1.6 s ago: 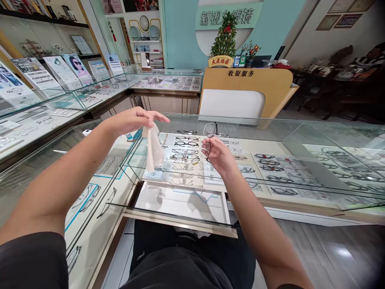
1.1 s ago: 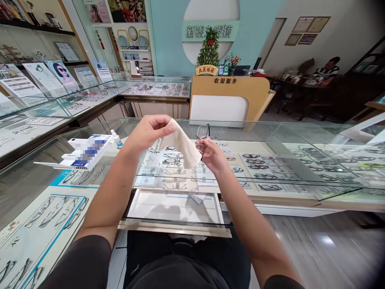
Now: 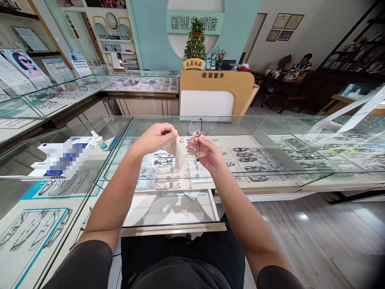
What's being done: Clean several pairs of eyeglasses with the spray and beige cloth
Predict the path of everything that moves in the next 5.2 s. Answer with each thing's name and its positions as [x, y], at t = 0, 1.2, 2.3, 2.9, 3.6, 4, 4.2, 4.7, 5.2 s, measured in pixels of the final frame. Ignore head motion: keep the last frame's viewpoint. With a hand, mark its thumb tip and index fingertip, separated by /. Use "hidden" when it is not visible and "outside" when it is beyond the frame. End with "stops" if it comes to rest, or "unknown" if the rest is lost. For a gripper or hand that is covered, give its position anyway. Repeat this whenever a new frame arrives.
beige cleaning cloth: [178, 153] [190, 167] [185, 165] [181, 170] [190, 168] [192, 164] [190, 165] [182, 170] [200, 172]
thin dark-framed eyeglasses: [196, 138] [206, 144] [207, 145] [206, 148] [207, 143] [208, 141] [205, 143] [202, 152] [210, 147]
left hand: [179, 134]/[173, 140] [192, 153]/[186, 159] [191, 160]/[181, 162] [190, 163]/[177, 160] [190, 163]/[180, 161] [191, 159]/[180, 159] [192, 157]/[181, 158] [190, 158]/[179, 158] [198, 164]/[189, 164]
right hand: [198, 138]/[199, 143] [212, 150]/[208, 155] [214, 149]/[210, 155] [211, 155]/[208, 159] [211, 147]/[209, 151] [211, 144]/[210, 148] [208, 148]/[207, 152] [203, 163]/[202, 166] [211, 154]/[212, 158]

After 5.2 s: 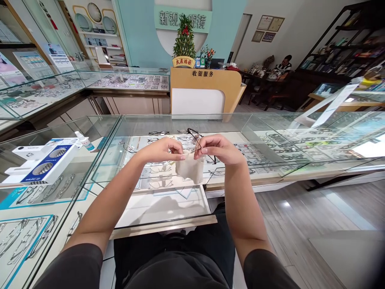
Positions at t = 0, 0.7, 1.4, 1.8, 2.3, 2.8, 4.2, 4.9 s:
beige cleaning cloth: [189, 168] [193, 171] [192, 171] [194, 168] [195, 172] [183, 163] [171, 143] [162, 134]
thin dark-framed eyeglasses: [199, 144] [197, 147] [197, 147] [205, 137] [206, 137] [202, 131] [178, 117] [159, 102]
left hand: [187, 160]/[180, 162] [190, 162]/[180, 163] [189, 163]/[177, 163] [191, 157]/[178, 159] [185, 167]/[187, 163] [185, 150]/[170, 151] [171, 119]/[170, 132] [170, 122]/[166, 132]
right hand: [199, 151]/[200, 155] [197, 155]/[202, 159] [197, 156]/[202, 159] [208, 141]/[211, 147] [210, 143]/[210, 149] [204, 134]/[206, 140] [173, 116]/[173, 121] [162, 108]/[165, 114]

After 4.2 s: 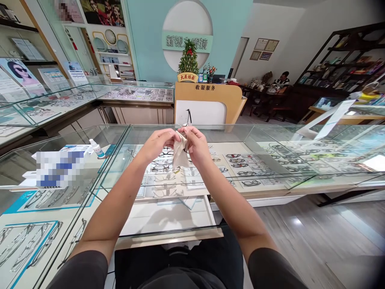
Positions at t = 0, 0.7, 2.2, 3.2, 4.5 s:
beige cleaning cloth: [180, 152] [173, 144] [173, 140] [161, 137] [164, 137]
thin dark-framed eyeglasses: [186, 128] [172, 116] [179, 118] [173, 135] [171, 135]
left hand: [182, 131]/[178, 142] [182, 133]/[175, 142] [183, 140]/[181, 137] [156, 114]/[166, 127] [173, 131]/[166, 129]
right hand: [183, 128]/[181, 132] [175, 121]/[176, 126] [178, 121]/[184, 132] [170, 136]/[173, 141] [169, 137]/[172, 141]

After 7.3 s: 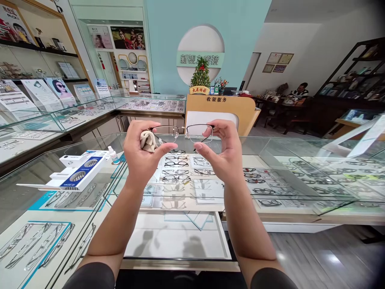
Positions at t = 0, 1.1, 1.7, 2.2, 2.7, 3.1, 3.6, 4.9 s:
left hand: [178, 143]/[159, 128] [175, 138]/[159, 118] [177, 141]/[158, 117] [175, 136]/[158, 119] [173, 137]/[156, 117] [171, 135]/[155, 116] [172, 134]/[155, 120] [175, 135]/[150, 115]
right hand: [194, 142]/[206, 127] [197, 139]/[207, 124] [196, 138]/[205, 122] [200, 136]/[208, 119] [203, 136]/[210, 118] [203, 136]/[210, 119] [203, 135]/[209, 117] [198, 137]/[208, 108]

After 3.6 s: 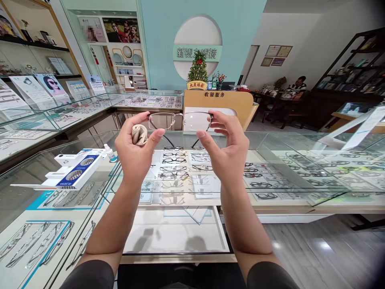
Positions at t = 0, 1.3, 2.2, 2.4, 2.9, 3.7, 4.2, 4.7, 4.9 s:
beige cleaning cloth: [140, 135] [142, 137] [143, 137] [142, 135] [151, 143] [143, 136] stops
left hand: [166, 129]/[149, 115] [170, 130]/[143, 110] [169, 132]/[143, 111] [167, 130]/[145, 111] [176, 140]/[151, 116] [170, 135]/[147, 110] [165, 137]/[148, 111] [168, 137]/[146, 111] [171, 140]/[147, 113]
right hand: [199, 130]/[204, 111] [193, 132]/[203, 101] [202, 128]/[199, 109] [203, 126]/[199, 111] [205, 118]/[197, 118] [206, 120]/[200, 124] [207, 123]/[200, 129] [206, 121]/[196, 125] [206, 121]/[198, 124]

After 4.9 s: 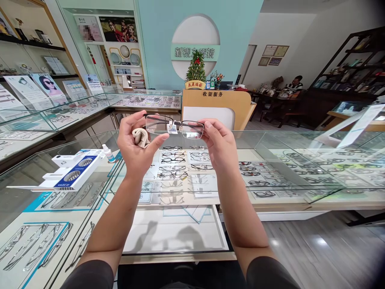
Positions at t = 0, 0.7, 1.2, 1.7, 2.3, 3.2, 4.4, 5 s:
beige cleaning cloth: [141, 137] [142, 140] [155, 145] [157, 142] [151, 137] [149, 137] [182, 142] [199, 154]
thin dark-framed eyeglasses: [174, 127] [177, 132] [179, 142] [179, 142] [183, 139] [184, 136] [199, 138] [209, 161]
left hand: [170, 140]/[145, 113] [172, 144]/[150, 116] [182, 159]/[169, 124] [177, 142]/[175, 140] [172, 140]/[167, 136] [166, 134]/[162, 132] [205, 137]/[193, 143] [201, 159]/[197, 161]
right hand: [204, 121]/[196, 124] [202, 122]/[191, 126] [186, 143]/[187, 150] [187, 143]/[187, 149] [193, 139]/[193, 146] [190, 137]/[192, 143] [200, 147]/[197, 135] [228, 155]/[240, 165]

